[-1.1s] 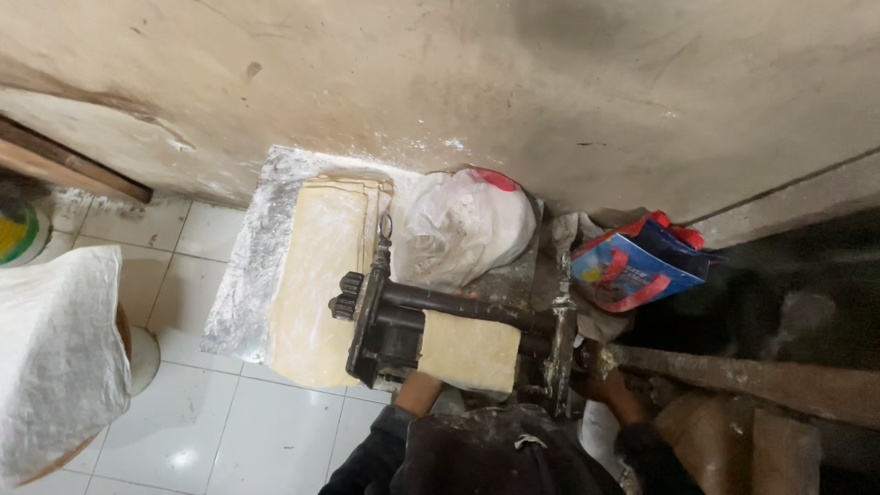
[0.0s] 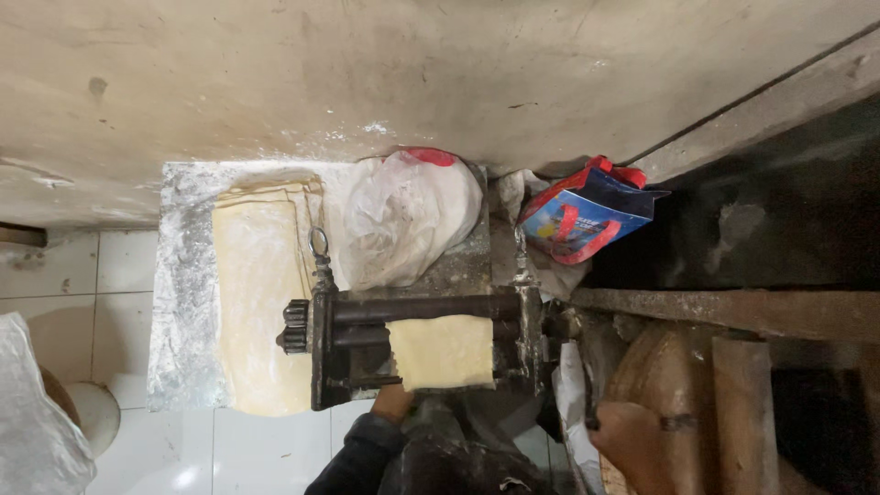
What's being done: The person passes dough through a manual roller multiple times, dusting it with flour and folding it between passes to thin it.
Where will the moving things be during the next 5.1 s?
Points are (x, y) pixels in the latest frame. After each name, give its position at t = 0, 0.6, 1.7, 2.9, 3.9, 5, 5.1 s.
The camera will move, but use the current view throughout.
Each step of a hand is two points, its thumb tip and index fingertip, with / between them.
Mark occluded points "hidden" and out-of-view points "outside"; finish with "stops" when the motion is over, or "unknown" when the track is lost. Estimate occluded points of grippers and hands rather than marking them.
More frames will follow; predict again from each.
pale yellow dough sheet: (441, 352) (428, 353) (451, 365) (430, 404) (423, 397) (413, 456) outside
metal crank handle of the dough roller: (616, 421) (560, 328) (586, 414) (653, 306) (606, 249) (565, 305) (565, 305)
left hand: (415, 387)/(422, 375) (418, 387)/(418, 381) (422, 358)/(451, 349) (374, 426)/(404, 411) (364, 450)/(395, 427) outside/(386, 475) outside
right hand: (589, 422)/(604, 424) (539, 314)/(542, 311) (554, 412)/(580, 415) (631, 274)/(634, 288) (592, 229)/(591, 231) (493, 456)/(490, 403) outside/(397, 457)

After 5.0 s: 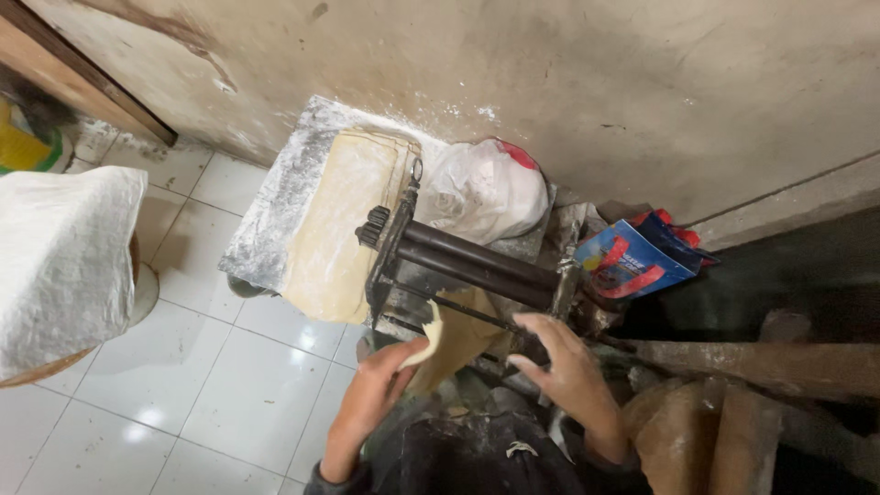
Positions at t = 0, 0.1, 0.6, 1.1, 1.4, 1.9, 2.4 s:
pale yellow dough sheet: (448, 337) (437, 350) (215, 342) (289, 228) (319, 223) (327, 223) (328, 229)
left hand: (415, 365)/(425, 339) (403, 380)/(422, 357) (164, 338)/(176, 326) (277, 175)/(273, 176) (304, 153)/(299, 153) (276, 285)/(281, 278) (290, 320)/(293, 318)
right hand: (512, 360)/(521, 318) (449, 363)/(450, 306) (241, 354)/(240, 339) (334, 183)/(337, 165) (358, 158)/(359, 146) (363, 165)/(366, 154) (371, 152)/(377, 145)

